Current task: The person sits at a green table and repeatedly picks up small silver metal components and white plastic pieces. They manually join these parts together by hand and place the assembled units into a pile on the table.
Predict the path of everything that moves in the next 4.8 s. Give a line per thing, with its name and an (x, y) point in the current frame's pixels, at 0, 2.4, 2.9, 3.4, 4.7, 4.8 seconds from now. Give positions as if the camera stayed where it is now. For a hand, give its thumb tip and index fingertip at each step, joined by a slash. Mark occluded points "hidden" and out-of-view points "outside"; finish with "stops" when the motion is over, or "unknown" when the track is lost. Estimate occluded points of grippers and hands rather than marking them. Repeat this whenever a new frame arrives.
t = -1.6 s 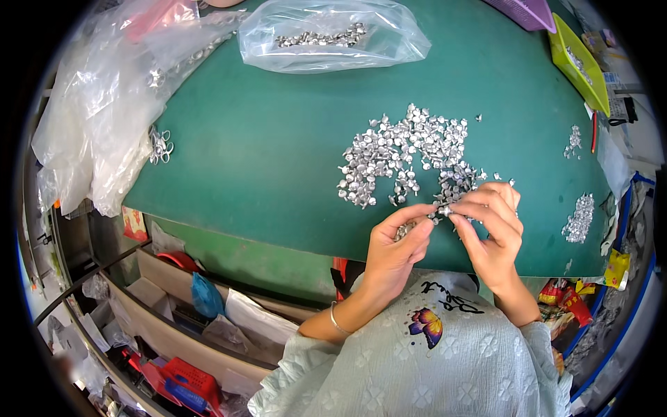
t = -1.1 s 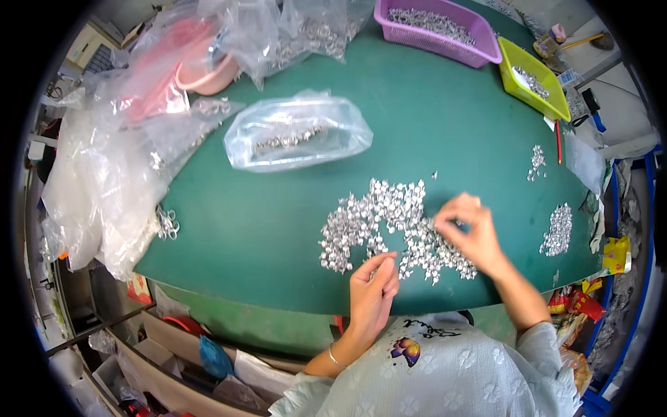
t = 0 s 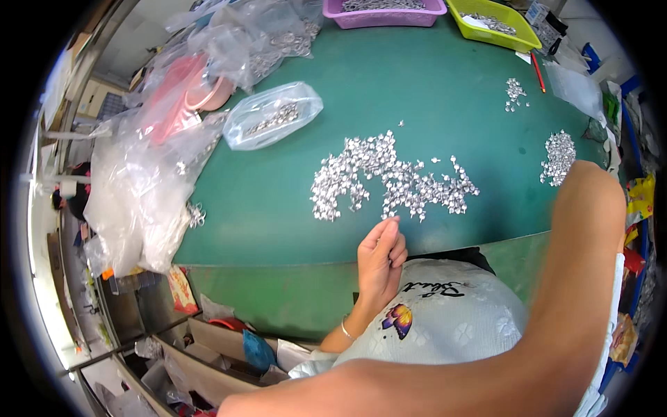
pile of small silver metal parts: (384, 179) (384, 179) (384, 179) (384, 179) (402, 195) (402, 194)

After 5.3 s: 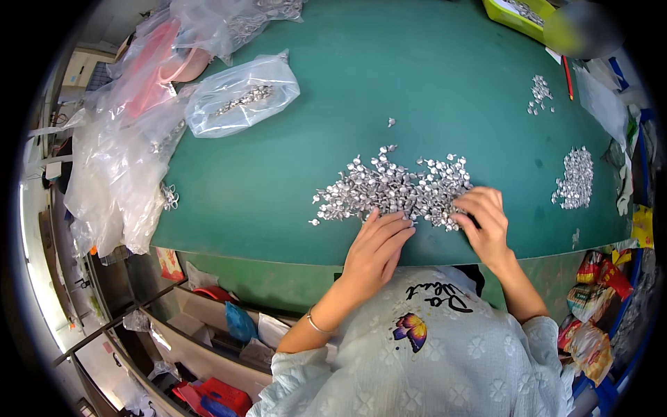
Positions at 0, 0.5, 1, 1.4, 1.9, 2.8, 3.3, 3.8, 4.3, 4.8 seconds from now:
small silver metal part: hidden (466, 205) (460, 245) (458, 249) (459, 251) hidden hidden hidden hidden hidden
small silver metal part: hidden hidden hidden hidden hidden (457, 234) (458, 254) (556, 194) hidden hidden
small silver metal part: hidden hidden hidden hidden hidden hidden hidden hidden (472, 223) (457, 86)
left hand: (399, 243)/(413, 231) (430, 256)/(441, 242) (450, 250)/(452, 238) (449, 255)/(453, 244) (449, 257)/(455, 244) (433, 240)/(439, 229) (452, 261)/(461, 244) (448, 237)/(457, 219) (441, 228)/(451, 208) (441, 236)/(448, 218)
right hand: (456, 215)/(458, 206) (471, 207)/(473, 205) (459, 246)/(461, 238) (460, 252)/(463, 242) (462, 252)/(466, 245) (459, 240)/(466, 232) (462, 262)/(462, 255) (554, 198)/(557, 194) (471, 229)/(476, 224) (518, 16)/outside

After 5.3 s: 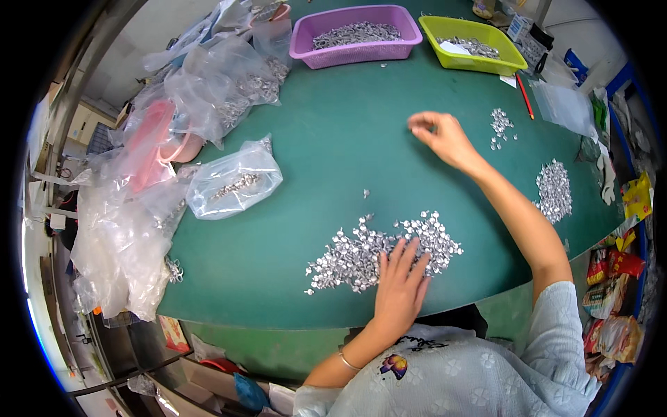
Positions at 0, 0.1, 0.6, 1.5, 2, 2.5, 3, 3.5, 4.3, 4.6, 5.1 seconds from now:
small silver metal part: (382, 65) (382, 65) (372, 79) hidden hidden hidden hidden hidden hidden hidden hidden
small silver metal part: hidden hidden hidden hidden hidden (438, 276) (442, 288) (437, 297) hidden hidden hidden
left hand: (427, 279)/(429, 257) (433, 277)/(437, 252) (429, 282)/(433, 256) (399, 276)/(407, 259) (400, 266)/(405, 248) (437, 286)/(434, 266) (436, 295)/(444, 279) (427, 291)/(435, 294) (431, 284)/(434, 267) (436, 291)/(438, 278) (438, 293)/(442, 282)
right hand: (416, 129)/(412, 120) (412, 97)/(409, 89) (380, 78)/(379, 76) (448, 271)/(443, 255) (430, 216)/(428, 209) (439, 276)/(441, 270) (444, 294)/(450, 284) (457, 271)/(460, 266) (445, 277)/(445, 273) (447, 286)/(447, 279) (458, 232)/(459, 226)

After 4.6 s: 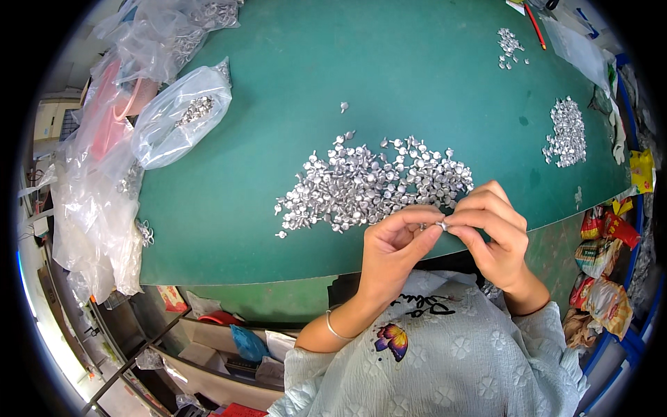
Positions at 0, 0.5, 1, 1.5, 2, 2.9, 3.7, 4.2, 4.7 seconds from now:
small silver metal part: (442, 225) (452, 230) (449, 227) (426, 220) (437, 231) hidden hidden hidden hidden
small silver metal part: hidden hidden (461, 155) (459, 197) (470, 181) (462, 225) (470, 243) (476, 246) (487, 230)
left hand: (436, 233)/(439, 216) (439, 236)/(444, 222) (440, 233)/(443, 218) (448, 226)/(445, 189) (442, 238)/(440, 176) (450, 245)/(451, 214) (457, 249)/(465, 234) (461, 251)/(468, 236) (453, 247)/(452, 179)
right hand: (451, 227)/(451, 218) (460, 158)/(460, 150) (466, 155)/(467, 150) (467, 197)/(467, 191) (468, 197)/(472, 185) (461, 233)/(470, 220) (463, 252)/(475, 238) (465, 254)/(477, 241) (480, 236)/(491, 225)

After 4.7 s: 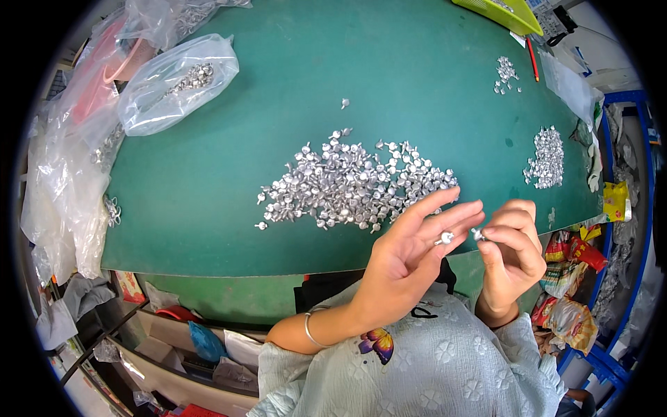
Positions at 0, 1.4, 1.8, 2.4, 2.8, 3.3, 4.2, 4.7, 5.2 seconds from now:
small silver metal part: hidden (456, 181) (454, 226) (452, 244) hidden hidden hidden hidden hidden
small silver metal part: hidden hidden hidden hidden (451, 192) (452, 219) (436, 247) hidden hidden
small silver metal part: hidden hidden hidden hidden hidden hidden (452, 199) (447, 231) (451, 237)
left hand: (448, 247)/(452, 184) (409, 229)/(416, 210) (448, 237)/(453, 213) (440, 238)/(446, 237) (427, 231)/(437, 227) (438, 223)/(448, 213) (435, 234)/(442, 238) (435, 226)/(447, 225) (439, 236)/(444, 227)
right hand: (470, 240)/(482, 230) (460, 186)/(464, 182) (458, 231)/(467, 221) (458, 234)/(462, 228) (458, 195)/(461, 189) (457, 220)/(459, 217) (455, 206)/(462, 200) (451, 235)/(451, 225) (452, 244)/(460, 231)

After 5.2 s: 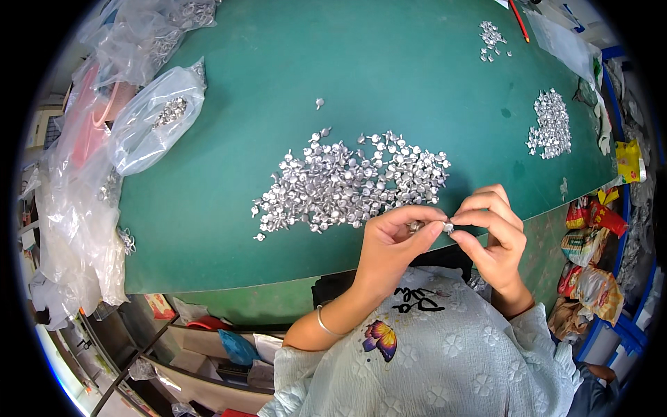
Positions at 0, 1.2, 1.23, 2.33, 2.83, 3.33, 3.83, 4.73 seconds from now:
small silver metal part: hidden hidden hidden (451, 226) (426, 241) hidden hidden hidden
small silver metal part: hidden hidden hidden (442, 156) (442, 156) (447, 202) (447, 218) (442, 226)
left hand: (435, 227)/(440, 216) (411, 219)/(425, 203) (413, 220)/(426, 204) (443, 233)/(444, 220) (427, 222)/(434, 222) (435, 217)/(436, 195) (433, 226)/(435, 213) (433, 225)/(438, 221)
right hand: (451, 234)/(457, 219) (510, 160)/(515, 155) (500, 163)/(504, 156) (456, 229)/(461, 221) (454, 163)/(450, 150) (448, 210)/(453, 190) (451, 223)/(453, 211) (461, 187)/(462, 181)

